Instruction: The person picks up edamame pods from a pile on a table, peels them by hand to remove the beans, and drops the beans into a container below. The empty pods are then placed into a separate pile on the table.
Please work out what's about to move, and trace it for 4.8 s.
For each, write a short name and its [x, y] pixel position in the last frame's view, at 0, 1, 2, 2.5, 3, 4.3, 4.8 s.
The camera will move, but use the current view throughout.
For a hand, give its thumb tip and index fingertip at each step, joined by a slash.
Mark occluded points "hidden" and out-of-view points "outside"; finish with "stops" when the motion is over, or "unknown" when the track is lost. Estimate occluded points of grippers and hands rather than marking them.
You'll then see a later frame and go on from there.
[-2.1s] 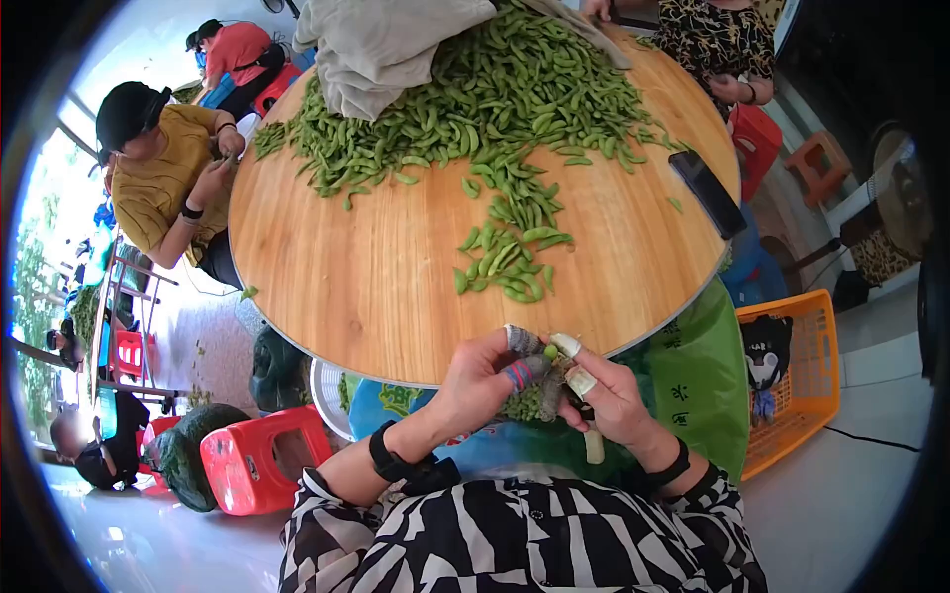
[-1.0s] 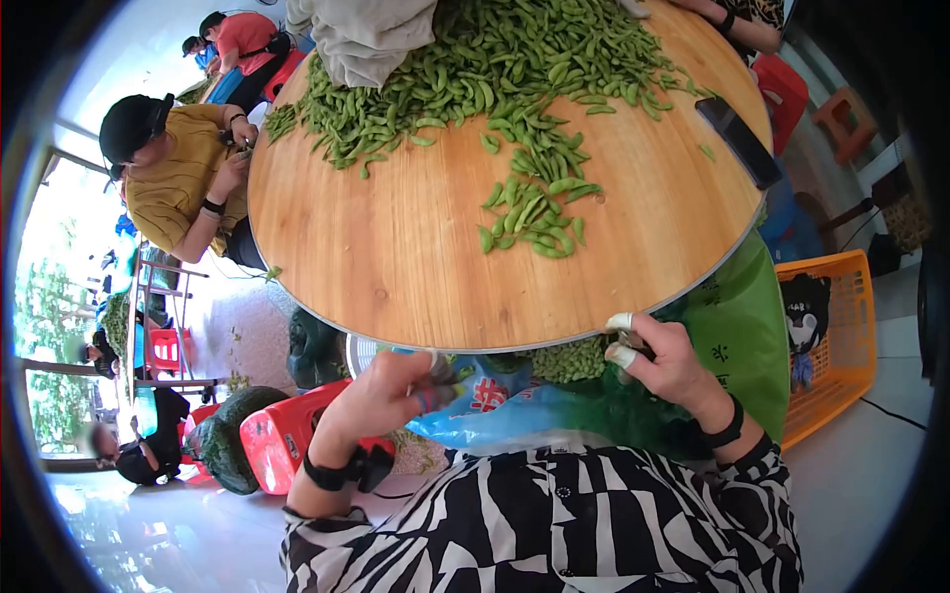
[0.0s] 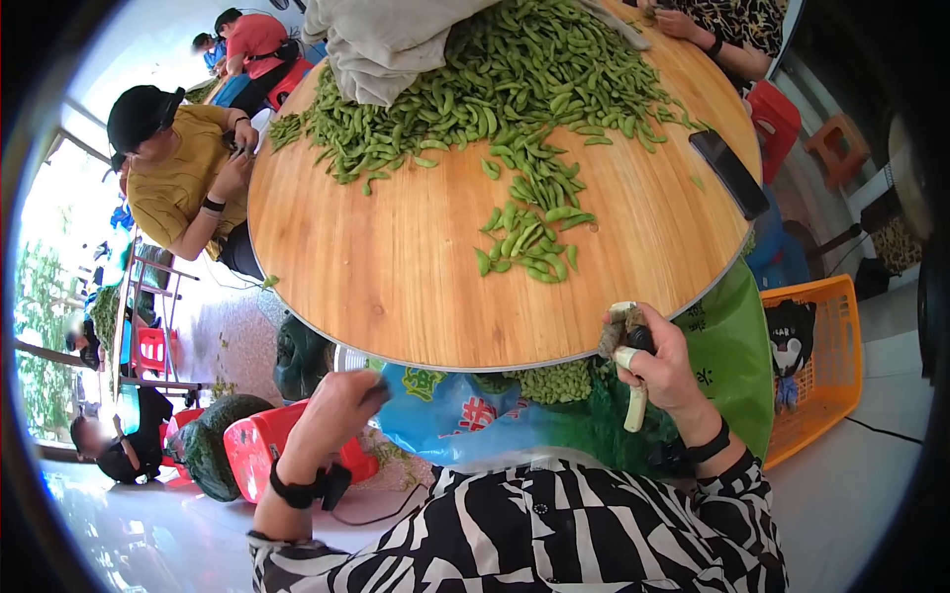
small knife with cream handle: [637, 390] [611, 387] [614, 381] [620, 377] [628, 349] [628, 379] [606, 382]
green edamame pod: [482, 262] [494, 267] [572, 284] [572, 293] [601, 326] hidden hidden
green edamame pod: hidden hidden hidden hidden hidden [511, 268] [547, 284]
left hand: [378, 402]/[376, 396] [479, 279]/[478, 257] [558, 301]/[559, 266] [559, 306]/[553, 272] [583, 314]/[583, 288] [500, 282]/[505, 260] [535, 300]/[536, 281]
right hand: [627, 359]/[607, 323] [594, 323]/[565, 302] [601, 302]/[568, 274] [594, 310]/[565, 286] [608, 348]/[598, 307] [610, 333]/[583, 316] [588, 318]/[560, 290]

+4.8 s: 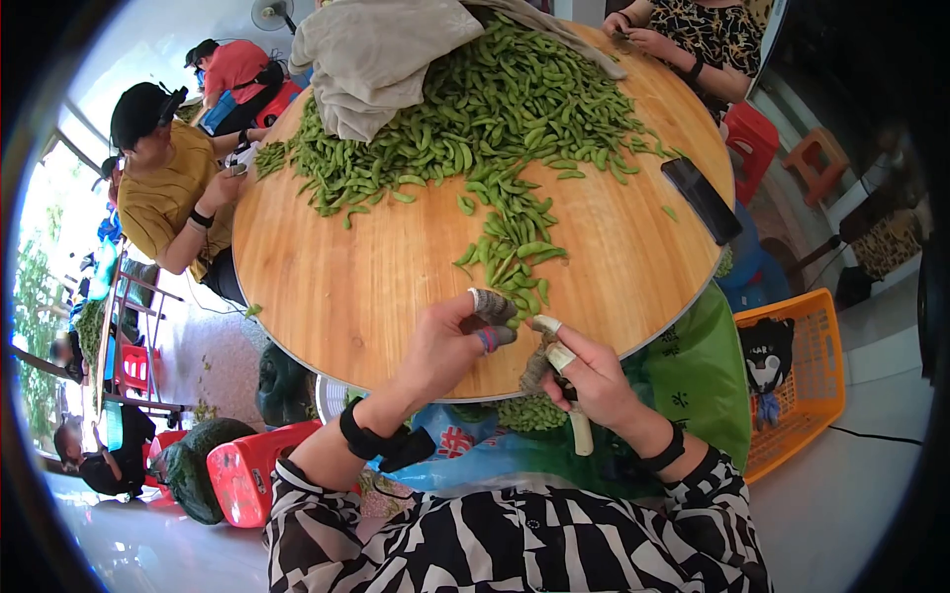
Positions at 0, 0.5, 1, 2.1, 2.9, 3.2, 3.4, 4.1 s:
small knife with cream handle: [574, 411] [576, 411] [580, 411] [580, 390] [565, 409] [564, 412] [566, 412] [561, 393]
green edamame pod: [517, 319] [537, 328] [540, 334] hidden hidden hidden hidden hidden
green edamame pod: hidden hidden hidden hidden [521, 325] [524, 332] [525, 336] [533, 358]
left hand: [505, 334]/[506, 316] [529, 342]/[520, 303] [527, 348]/[520, 306] [412, 369]/[414, 355] [512, 335]/[504, 306] [515, 338]/[504, 305] [517, 344]/[507, 307] [519, 355]/[521, 315]
right hand: [556, 351]/[530, 324] [564, 349]/[533, 317] [555, 354]/[533, 322] [565, 400]/[556, 380] [546, 350]/[521, 318] [545, 351]/[516, 324] [544, 358]/[518, 322] [556, 368]/[531, 343]

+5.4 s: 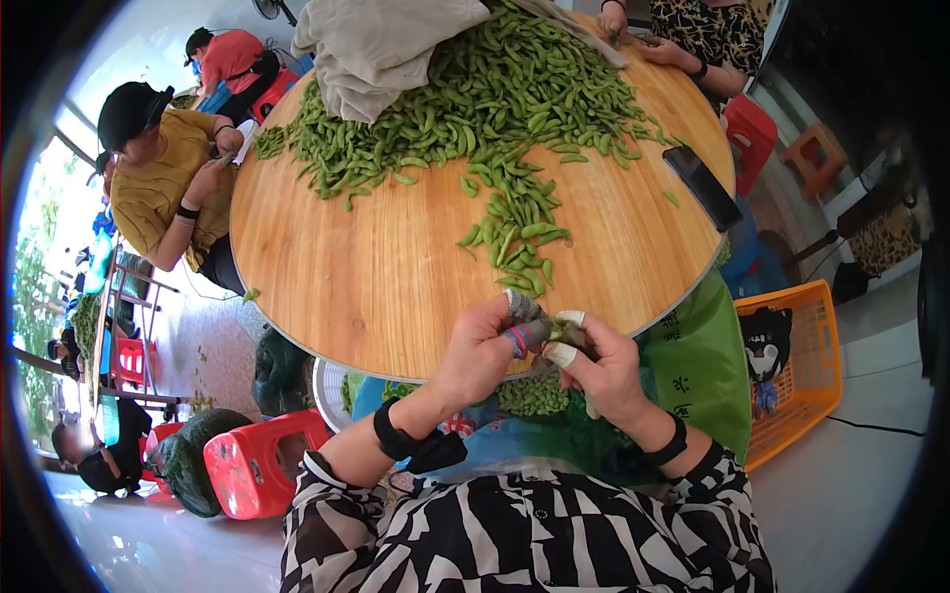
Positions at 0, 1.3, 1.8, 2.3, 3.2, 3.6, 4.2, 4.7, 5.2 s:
small knife with cream handle: [585, 381] [602, 397] [599, 401] [582, 406] [587, 404] [593, 414] [588, 411] [577, 363] [586, 389]
green edamame pod: hidden [519, 309] [533, 315] [548, 321] [553, 326] [556, 335] [549, 341] [547, 350] hidden
left hand: [541, 329]/[544, 325] [504, 299]/[522, 286] [522, 326]/[528, 303] [539, 327]/[536, 302] [536, 334]/[525, 294] [536, 345]/[534, 314] [535, 341]/[534, 336] [539, 350]/[540, 358] [380, 448]/[376, 438]
right hand: [557, 348]/[550, 327] [591, 343]/[564, 332] [584, 344]/[558, 332] [570, 343]/[546, 314] [569, 347]/[546, 315] [583, 347]/[550, 322] [573, 350]/[542, 330] [555, 370]/[560, 344] [572, 395]/[579, 381]

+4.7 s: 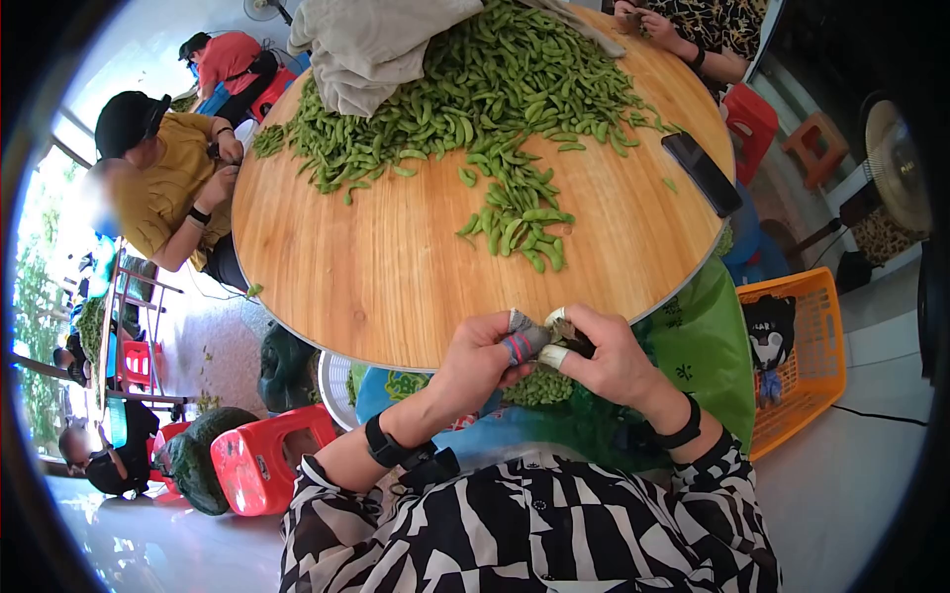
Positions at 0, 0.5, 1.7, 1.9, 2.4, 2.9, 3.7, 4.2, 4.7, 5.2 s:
small knife with cream handle: [577, 348] [587, 375] [650, 369] [637, 357] [603, 351] [578, 359] [581, 365] [593, 390] [606, 384] [609, 353]
green edamame pod: [466, 225] [466, 225] [466, 225] [466, 225] [476, 218] [524, 264] [544, 298] [556, 303] [570, 327] [571, 348]
left hand: [539, 337]/[540, 345] [383, 439]/[379, 429] [450, 395]/[451, 384] [349, 426]/[343, 420] [469, 223]/[460, 213] [518, 271]/[511, 247] [525, 296]/[514, 257] [525, 316]/[540, 290] [552, 321]/[561, 307] [557, 360]/[567, 320]
right hand: [555, 356]/[560, 330] [574, 382]/[581, 367] [652, 310]/[627, 302] [645, 294]/[615, 282] [600, 288]/[575, 269] [570, 293]/[542, 266] [564, 306]/[532, 287] [579, 305]/[542, 292] [583, 337]/[561, 308] [584, 360]/[589, 340]

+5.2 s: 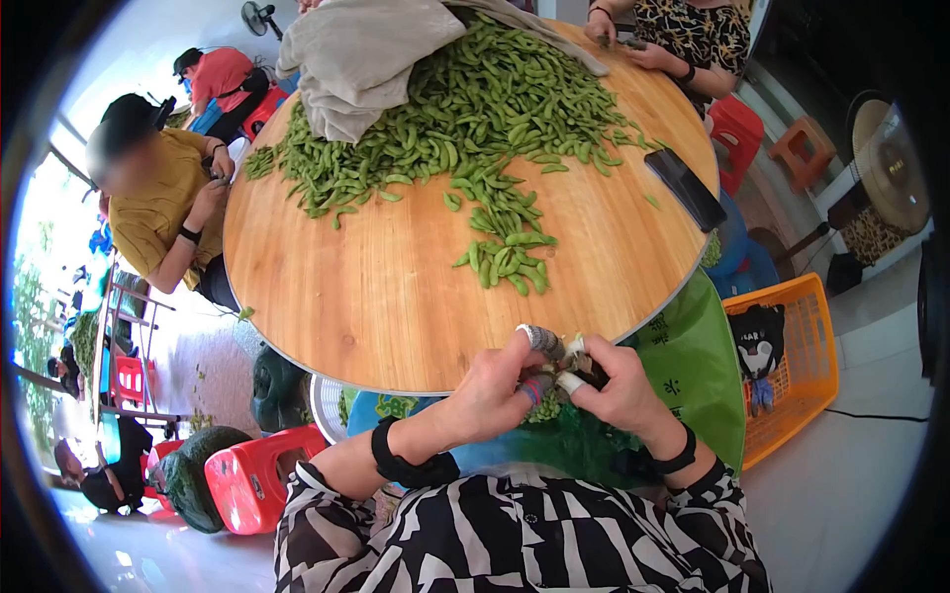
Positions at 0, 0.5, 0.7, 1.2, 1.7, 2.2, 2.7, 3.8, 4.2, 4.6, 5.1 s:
small knife with cream handle: [591, 374] [565, 389] [577, 387] [615, 394] [610, 399] [574, 415] [586, 423] [581, 353] [573, 360] [592, 395] [584, 395]
green edamame pod: [554, 369] [534, 389] [396, 402] hidden hidden hidden hidden hidden hidden hidden hidden
green edamame pod: [462, 261] [462, 261] [462, 261] [472, 251] [508, 305] [540, 335] [540, 362] [542, 359] [545, 364] [545, 363] hidden
left hand: [540, 382]/[549, 343] [520, 403]/[515, 380] [388, 444]/[385, 432] [476, 256]/[463, 249] [495, 308]/[499, 300] [526, 342]/[532, 326] [514, 351]/[532, 342] [527, 364]/[540, 361] [536, 379]/[536, 372] [535, 365]/[536, 364] [384, 441]/[380, 426]
right hand: [566, 381]/[571, 362] [555, 390]/[561, 372] [565, 394]/[565, 378] [602, 341]/[581, 331] [591, 347]/[573, 330] [569, 357]/[537, 325] [572, 363]/[535, 336] [552, 359]/[554, 349] [551, 370]/[568, 353] [554, 371]/[559, 355] [565, 401]/[567, 393]

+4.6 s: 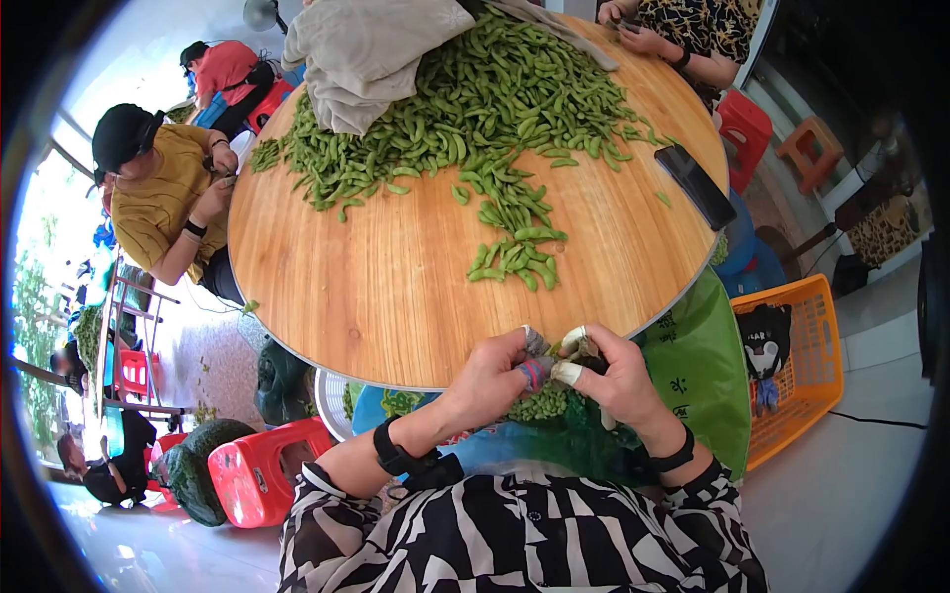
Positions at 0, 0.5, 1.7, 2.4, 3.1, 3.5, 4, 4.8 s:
small knife with cream handle: [601, 393] [592, 393] [578, 401] [590, 414] [599, 402] [607, 387] [630, 384] [606, 397]
green edamame pod: hidden hidden [545, 314] [547, 335] [569, 334] [575, 355] [593, 393] hidden
left hand: [544, 361]/[544, 361] [390, 437]/[386, 422] [528, 319]/[538, 305] [535, 350]/[541, 318] [547, 332]/[554, 341] [567, 359]/[571, 362] [574, 413]/[586, 388] [480, 246]/[470, 240]
right hand: [563, 368]/[568, 352] [574, 399]/[575, 390] [569, 333]/[539, 304] [572, 343]/[541, 324] [580, 350]/[558, 324] [588, 357]/[585, 356] [616, 389]/[618, 380] [598, 339]/[572, 326]

